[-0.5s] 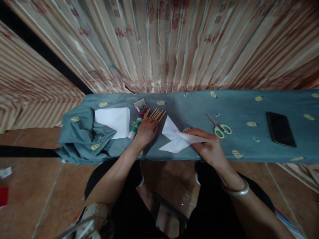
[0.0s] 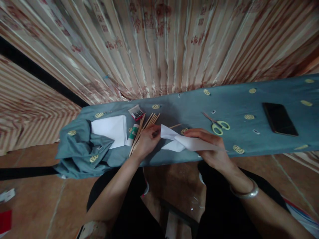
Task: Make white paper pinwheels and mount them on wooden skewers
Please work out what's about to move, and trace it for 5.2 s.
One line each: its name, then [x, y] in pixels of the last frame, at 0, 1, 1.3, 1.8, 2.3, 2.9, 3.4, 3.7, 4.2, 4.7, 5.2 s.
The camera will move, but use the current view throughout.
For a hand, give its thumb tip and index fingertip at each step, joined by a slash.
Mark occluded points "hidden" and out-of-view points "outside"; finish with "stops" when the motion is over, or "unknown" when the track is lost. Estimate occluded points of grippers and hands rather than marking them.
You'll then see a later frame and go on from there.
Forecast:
white paper pinwheel: [182, 139] [186, 138] [188, 139] [189, 137] [188, 137] [188, 135] [188, 133] [188, 133] [180, 140] [176, 146] [176, 146]
wooden skewer: [165, 130] [174, 128] [179, 131] [193, 127] [194, 128] [177, 139] [181, 143] [175, 155] [176, 171] [173, 175] [174, 177]
left hand: [161, 133]/[164, 131] [172, 134]/[172, 138] [173, 137]/[173, 140] [179, 138]/[175, 143] [179, 139]/[175, 145] [177, 140]/[176, 142] [180, 147]/[181, 143] [183, 149]/[184, 144] [181, 161]/[181, 155] [177, 167]/[175, 161] [179, 168]/[179, 167]
right hand: [192, 144]/[185, 138] [196, 142]/[189, 133] [200, 141]/[192, 134] [199, 138]/[194, 133] [200, 138]/[194, 134] [199, 137]/[195, 134] [193, 134]/[191, 134] [191, 134]/[190, 132] [179, 142]/[183, 140] [177, 147]/[177, 143] [176, 149]/[176, 143]

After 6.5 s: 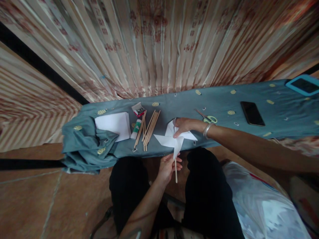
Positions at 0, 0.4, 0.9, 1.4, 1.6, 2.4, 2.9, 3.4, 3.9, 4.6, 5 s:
white paper pinwheel: [174, 137] [174, 138] [174, 138] [174, 138] [174, 138] [174, 138] [174, 138] [174, 137] [179, 133] [184, 102] [178, 97]
wooden skewer: [175, 162] [175, 163] [175, 162] [175, 161] [176, 161] [176, 162] [176, 162] [177, 163] [180, 160] [185, 127] [179, 122]
left hand: [179, 154]/[179, 154] [178, 156]/[180, 155] [178, 154]/[181, 155] [178, 153]/[181, 155] [179, 153]/[181, 155] [178, 153]/[181, 156] [178, 153]/[182, 156] [179, 154]/[181, 155] [186, 153]/[185, 152] [191, 120]/[190, 122] [183, 117]/[182, 118]
right hand: [175, 138]/[176, 131] [174, 139]/[178, 135] [174, 138]/[178, 135] [174, 138]/[176, 133] [174, 138]/[176, 133] [174, 138]/[176, 133] [174, 138]/[175, 134] [174, 139]/[177, 134] [176, 130]/[181, 130] [205, 110]/[202, 109] [185, 122]/[182, 128]

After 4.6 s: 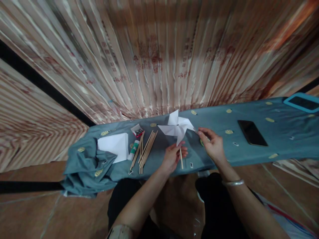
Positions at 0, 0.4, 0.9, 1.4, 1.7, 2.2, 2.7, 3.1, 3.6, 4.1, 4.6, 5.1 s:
white paper pinwheel: [178, 125] [172, 121] [168, 122] [169, 122] [169, 121] [171, 122] [181, 127] [181, 127] [177, 125] [176, 124] stops
wooden skewer: [180, 149] [174, 145] [171, 145] [172, 146] [172, 145] [173, 146] [179, 151] [178, 151] [176, 146] [176, 145] [176, 146] [178, 149]
left hand: [185, 142]/[185, 144] [177, 140]/[177, 140] [174, 140]/[175, 139] [174, 141]/[174, 140] [175, 142]/[174, 141] [177, 143]/[176, 142] [184, 150]/[182, 147] [184, 150]/[181, 147] [180, 146]/[178, 144] [180, 146]/[178, 143] [181, 148]/[179, 144] [183, 151]/[180, 146]
right hand: [198, 133]/[197, 131] [180, 144]/[179, 150] [169, 152]/[170, 154] [169, 151]/[171, 154] [170, 150]/[172, 153] [180, 143]/[180, 145] [197, 127]/[195, 125] [193, 129]/[192, 126] [189, 132]/[189, 133] [184, 137]/[186, 140] [181, 138]/[183, 142] [180, 139]/[181, 143]

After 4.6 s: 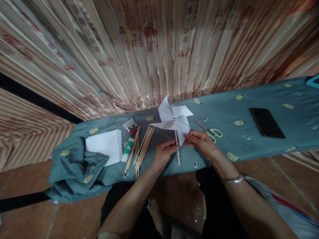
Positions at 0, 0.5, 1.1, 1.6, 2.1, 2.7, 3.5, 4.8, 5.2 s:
white paper pinwheel: [174, 119] [174, 120] [173, 119] [171, 113] [170, 112] [181, 116] [173, 112] stops
wooden skewer: [177, 144] [179, 148] [177, 147] [176, 142] [175, 140] [180, 144] [174, 137] stops
left hand: [182, 147]/[180, 141] [185, 150]/[182, 144] [183, 149]/[178, 138] [183, 148]/[178, 142] [180, 146]/[179, 144] [185, 153]/[183, 151] [180, 147]/[177, 145] stops
right hand: [183, 135]/[185, 139] [182, 137]/[183, 141] [176, 141]/[176, 139] [174, 138]/[176, 136] [183, 126]/[183, 131] [198, 119]/[196, 119] [189, 126]/[188, 127] [177, 138]/[175, 144] [182, 135]/[181, 140]

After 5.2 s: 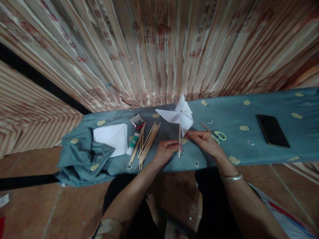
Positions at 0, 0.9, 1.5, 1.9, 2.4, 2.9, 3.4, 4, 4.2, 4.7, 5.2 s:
white paper pinwheel: [181, 112] [186, 116] [187, 118] [194, 124] [187, 123] [186, 119] [188, 118] [190, 118] [189, 118] [187, 117] [191, 120]
wooden skewer: [180, 136] [183, 142] [183, 148] [186, 153] [181, 149] [182, 144] [184, 143] [185, 145] [185, 144] [183, 143] [186, 145]
left hand: [185, 146]/[182, 144] [189, 153]/[186, 148] [188, 159]/[184, 152] [189, 163]/[186, 157] [185, 161]/[182, 155] [186, 155]/[183, 151] [188, 153]/[185, 150] [190, 154]/[186, 150] [190, 154]/[186, 150] [188, 153]/[185, 149] [190, 156]/[187, 152]
right hand: [188, 134]/[185, 139] [196, 135]/[195, 136] [210, 127]/[206, 128] [205, 120]/[201, 118] [200, 128]/[200, 127] [200, 131]/[199, 130] [199, 136]/[197, 136] [194, 138]/[193, 139] [193, 139]/[191, 141] [201, 136]/[197, 136] [207, 129]/[207, 126]

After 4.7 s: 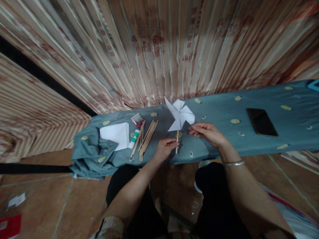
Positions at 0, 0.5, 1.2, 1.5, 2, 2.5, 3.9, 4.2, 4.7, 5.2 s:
right hand: [191, 127]/[190, 129] [196, 121]/[198, 119] [190, 127]/[192, 128] [188, 128]/[189, 132] [184, 132]/[183, 135] [197, 119]/[198, 117] [190, 124]/[189, 122] [187, 125]/[187, 125] [182, 128]/[183, 130] [183, 126]/[185, 132]

